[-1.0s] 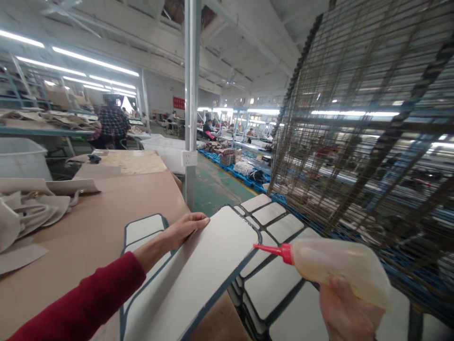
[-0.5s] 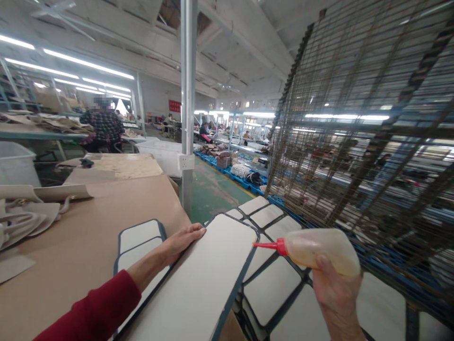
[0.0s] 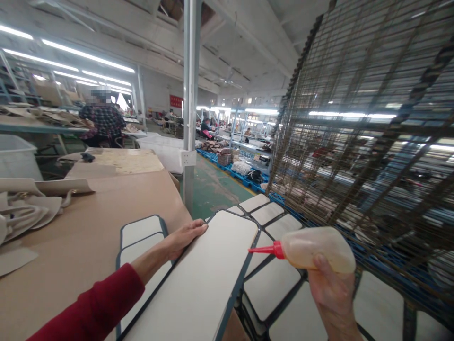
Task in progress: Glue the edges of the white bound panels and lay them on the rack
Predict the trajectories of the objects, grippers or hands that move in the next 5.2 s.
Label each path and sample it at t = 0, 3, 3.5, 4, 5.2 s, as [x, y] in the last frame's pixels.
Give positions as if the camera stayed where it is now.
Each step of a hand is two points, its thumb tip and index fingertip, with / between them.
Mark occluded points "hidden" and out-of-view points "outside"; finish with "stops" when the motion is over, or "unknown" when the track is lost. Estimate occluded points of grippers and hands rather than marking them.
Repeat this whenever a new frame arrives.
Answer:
translucent glue bottle with red nozzle: [313, 249] hidden hidden [335, 303] hidden
white panel with dark bound edge: [201, 278] [212, 258] [213, 251] [214, 242] [231, 228]
left hand: [212, 225]/[206, 231] [212, 206]/[215, 207] [209, 205]/[213, 205] [202, 204]/[206, 205] [208, 202]/[211, 202]

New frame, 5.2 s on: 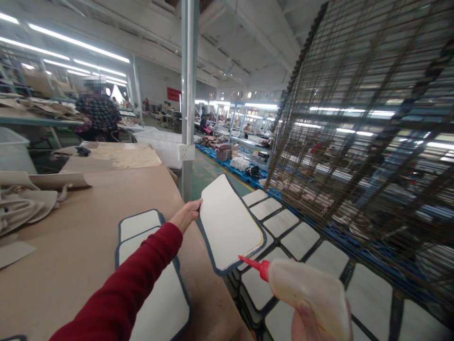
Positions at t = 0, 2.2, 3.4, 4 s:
translucent glue bottle with red nozzle: hidden [261, 250] hidden [351, 244]
white panel with dark bound edge: [229, 223] [246, 225] [218, 241] [212, 251]
left hand: [206, 197]/[210, 197] [219, 229]/[222, 219] [232, 218]/[234, 218] [226, 226]/[233, 229]

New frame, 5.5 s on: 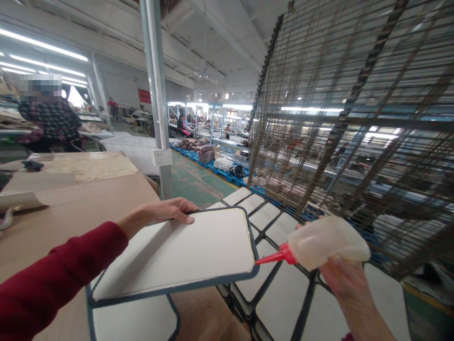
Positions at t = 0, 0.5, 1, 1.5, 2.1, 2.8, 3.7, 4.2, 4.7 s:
translucent glue bottle with red nozzle: [323, 242] [322, 248] [315, 246] [306, 249] [295, 249] [294, 249] [291, 252] [289, 258] [288, 264]
white panel with dark bound edge: [183, 253] [183, 256] [185, 261] [188, 264] [185, 268] [192, 268] [195, 266] [199, 257] hidden
left hand: [195, 224]/[205, 225] [195, 224]/[204, 224] [195, 231]/[204, 229] [195, 231]/[202, 232] [194, 231]/[200, 233] [200, 225]/[199, 225] [202, 221]/[203, 219] [203, 219]/[201, 215] unknown
right hand: [328, 247]/[325, 218] [322, 248]/[326, 236] [312, 247]/[325, 238] [304, 246]/[316, 239] [295, 249]/[302, 242] [295, 252]/[297, 242] [291, 256]/[296, 241] unknown

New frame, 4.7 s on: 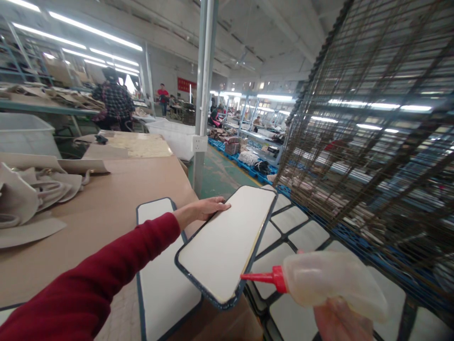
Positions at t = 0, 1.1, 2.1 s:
translucent glue bottle with red nozzle: [330, 281] [311, 227] [296, 245]
right hand: [314, 303]/[312, 297] [311, 227]/[328, 220] [293, 249]/[309, 234]

